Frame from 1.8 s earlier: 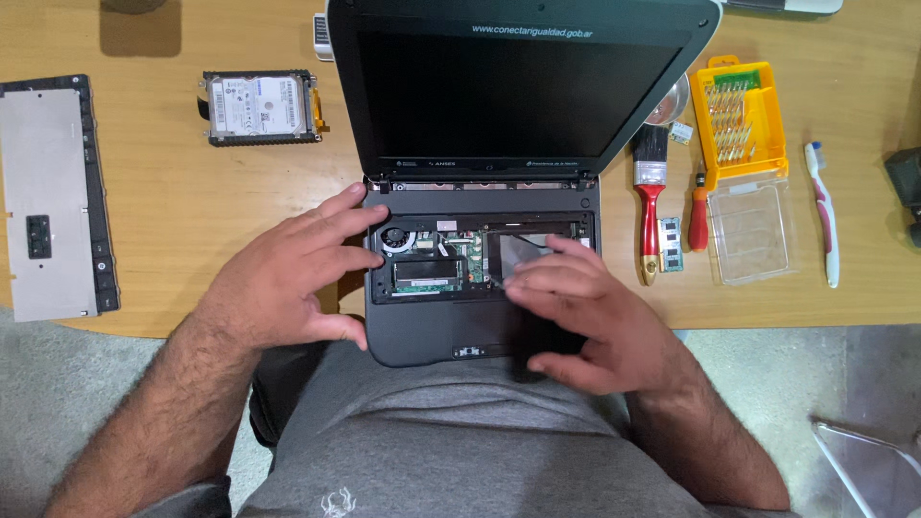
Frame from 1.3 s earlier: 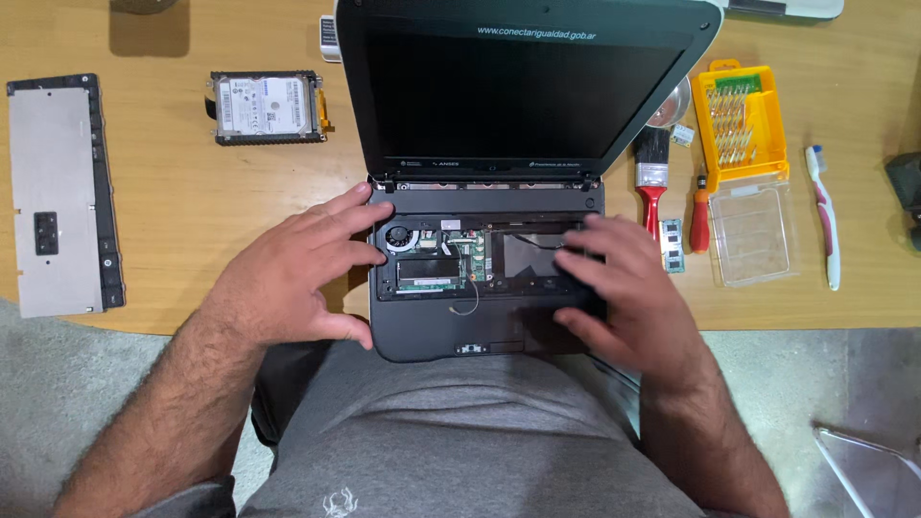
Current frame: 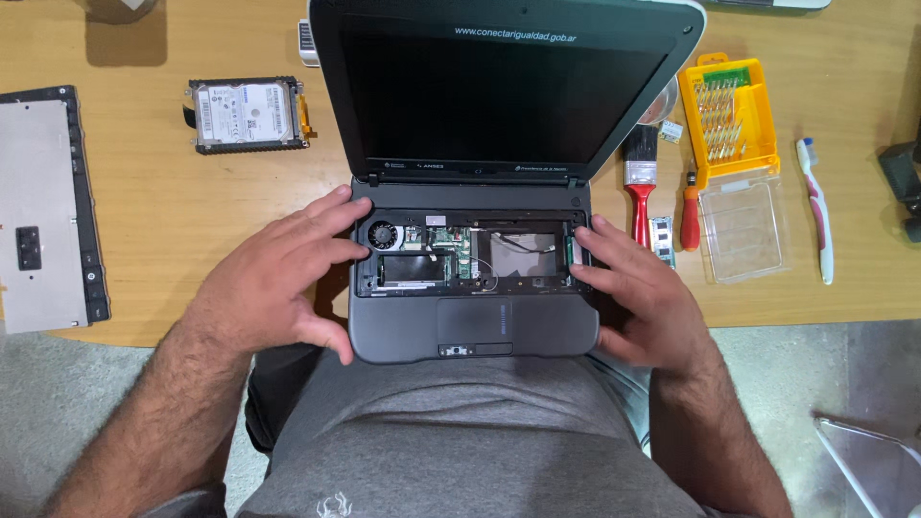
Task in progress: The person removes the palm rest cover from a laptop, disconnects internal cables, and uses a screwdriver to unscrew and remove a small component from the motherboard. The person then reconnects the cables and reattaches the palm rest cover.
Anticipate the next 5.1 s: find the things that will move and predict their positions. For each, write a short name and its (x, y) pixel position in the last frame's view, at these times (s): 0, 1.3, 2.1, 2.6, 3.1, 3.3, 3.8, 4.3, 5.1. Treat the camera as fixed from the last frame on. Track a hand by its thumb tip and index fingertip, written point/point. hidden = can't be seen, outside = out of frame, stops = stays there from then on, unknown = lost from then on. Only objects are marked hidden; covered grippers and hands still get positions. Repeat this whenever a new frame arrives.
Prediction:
left hand: (351, 368)/(362, 252) (415, 235)/(435, 214) (420, 210)/(410, 204) (403, 221)/(404, 197) (421, 207)/(424, 193) (420, 206)/(421, 193) (419, 206)/(421, 196) (418, 206)/(418, 198) (352, 216)/(346, 169)
right hand: (575, 327)/(569, 269) (519, 231)/(510, 194) (513, 210)/(513, 201) (514, 208)/(511, 204) (513, 206)/(514, 210) (513, 204)/(514, 211) (490, 234)/(499, 200) (462, 254)/(463, 206) (430, 249)/(430, 204)

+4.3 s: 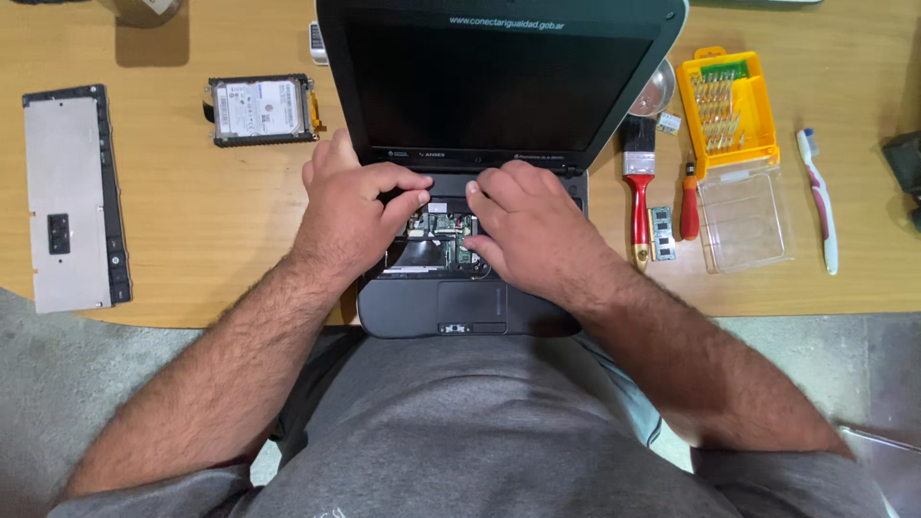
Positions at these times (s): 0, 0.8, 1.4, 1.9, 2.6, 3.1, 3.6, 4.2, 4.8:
left hand: (425, 192)/(425, 185) (361, 200)/(356, 157) (404, 299)/(392, 293) (406, 337)/(406, 311) (409, 339)/(410, 311) (405, 317)/(375, 231) (401, 319)/(370, 219) (459, 316)/(447, 203) (469, 276)/(440, 194)
right hand: (466, 239)/(468, 193) (436, 234)/(436, 191) (433, 240)/(436, 193) (452, 240)/(443, 199) (559, 336)/(557, 320) (553, 276)/(586, 212) (559, 248)/(576, 196) (495, 263)/(503, 193) (489, 250)/(515, 186)

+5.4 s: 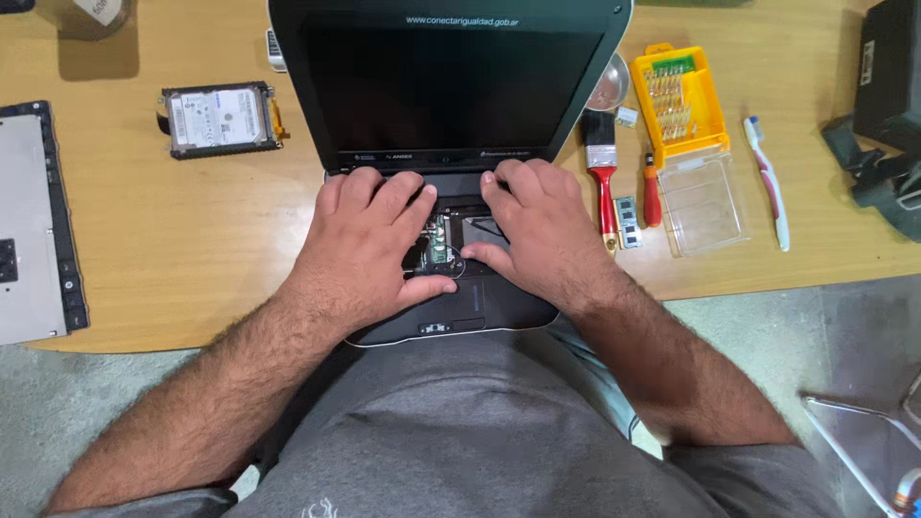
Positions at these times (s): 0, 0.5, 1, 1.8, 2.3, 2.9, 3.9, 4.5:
short black cable: (488, 227) (488, 227) (478, 227) (471, 224) (485, 227) (477, 222) (515, 232) (518, 237)
left hand: (455, 295)/(428, 190) (455, 294)/(435, 192) (439, 279)/(433, 218) (439, 280)/(431, 216) (439, 279)/(429, 217) (434, 278)/(421, 223) (502, 330)/(504, 235) (504, 348)/(517, 243)
right hand: (461, 256)/(485, 179) (474, 244)/(482, 193) (487, 229)/(490, 227) (475, 220)/(485, 225) (502, 227)/(508, 232) (478, 219)/(489, 220) (514, 306)/(529, 252) (509, 305)/(523, 245)

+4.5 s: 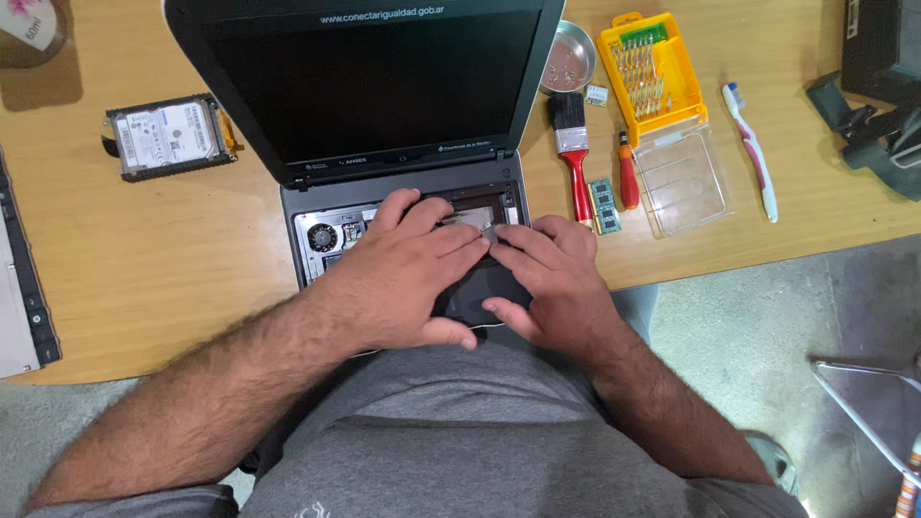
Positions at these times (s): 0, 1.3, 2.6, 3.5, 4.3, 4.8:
dark palm rest cover: (463, 294) (417, 283) stops
short black cable: (488, 235) (462, 228) stops
thin white antenna wire: (430, 264) (430, 264) (430, 264) (432, 248) (414, 214) (416, 218)
left hand: (477, 351)/(483, 242) (287, 250)/(277, 193) (391, 343)/(397, 323) (292, 149)/(291, 151) (209, 108)/(206, 131) outside
right hand: (482, 305)/(491, 244) (493, 265)/(518, 207) (460, 331)/(458, 321) (439, 280)/(444, 275) (426, 233)/(435, 232) (429, 261)/(438, 253)

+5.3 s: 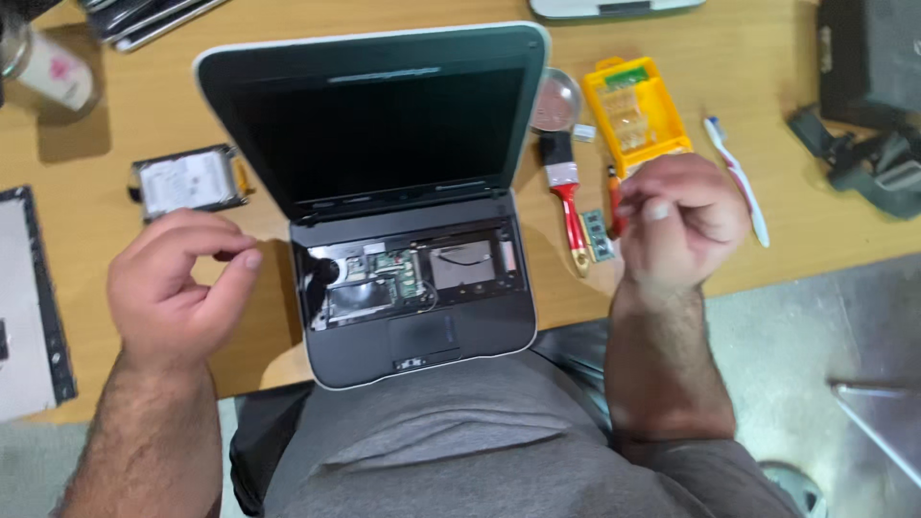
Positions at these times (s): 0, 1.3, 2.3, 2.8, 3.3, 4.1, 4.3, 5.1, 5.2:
small wireless card with white label: (584, 131) (579, 128) (523, 238) (431, 324) (424, 313) (417, 314) (413, 313) (397, 285) (399, 286)
thin white antenna wire: (433, 295) (433, 295) (433, 295) (417, 284) (413, 287) (406, 285) (409, 282) (347, 267) (348, 268)
left hand: (254, 238)/(245, 243) (256, 155)/(244, 132) (382, 275)/(391, 277) (321, 230)/(346, 237) (338, 262)/(348, 256) (364, 276)/(369, 267) (378, 287)/(380, 260) (356, 270)/(350, 271) (355, 268)/(351, 270)
right hand: (648, 194)/(636, 194) (580, 132)/(586, 123) (536, 233)/(521, 206) (436, 321)/(426, 322) (422, 316)/(415, 315) (416, 312)/(409, 312) (422, 314)/(413, 311) (406, 297)/(387, 275) (407, 294)/(391, 278)

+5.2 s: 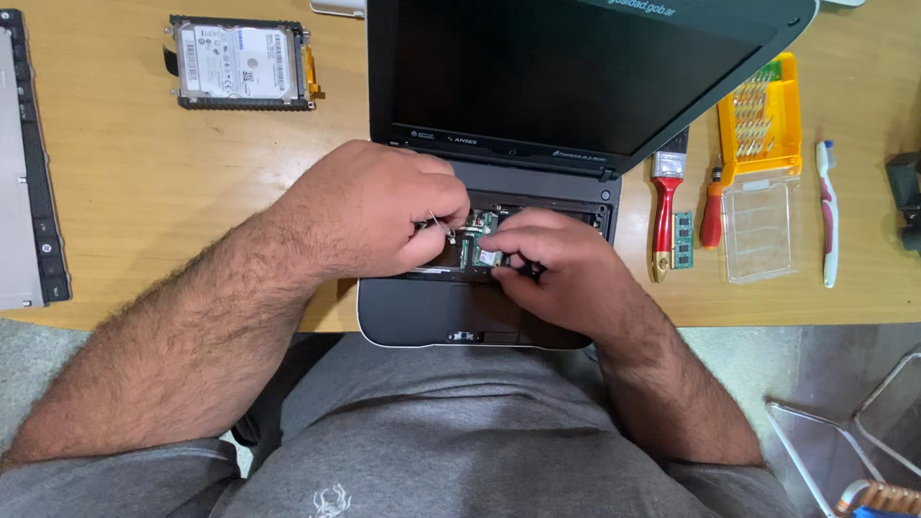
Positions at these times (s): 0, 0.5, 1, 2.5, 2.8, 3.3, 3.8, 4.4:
thin white antenna wire: (437, 223) (438, 221) (434, 220) (466, 275) (471, 280) stops
left hand: (446, 224)/(441, 226) (445, 223)/(440, 227) (445, 224)/(439, 228) (458, 237)/(452, 240) (457, 241)/(454, 238) stops
right hand: (493, 266)/(484, 245) (490, 263)/(478, 239) (495, 262)/(492, 255) (490, 257)/(490, 260) (494, 245)/(489, 253) stops

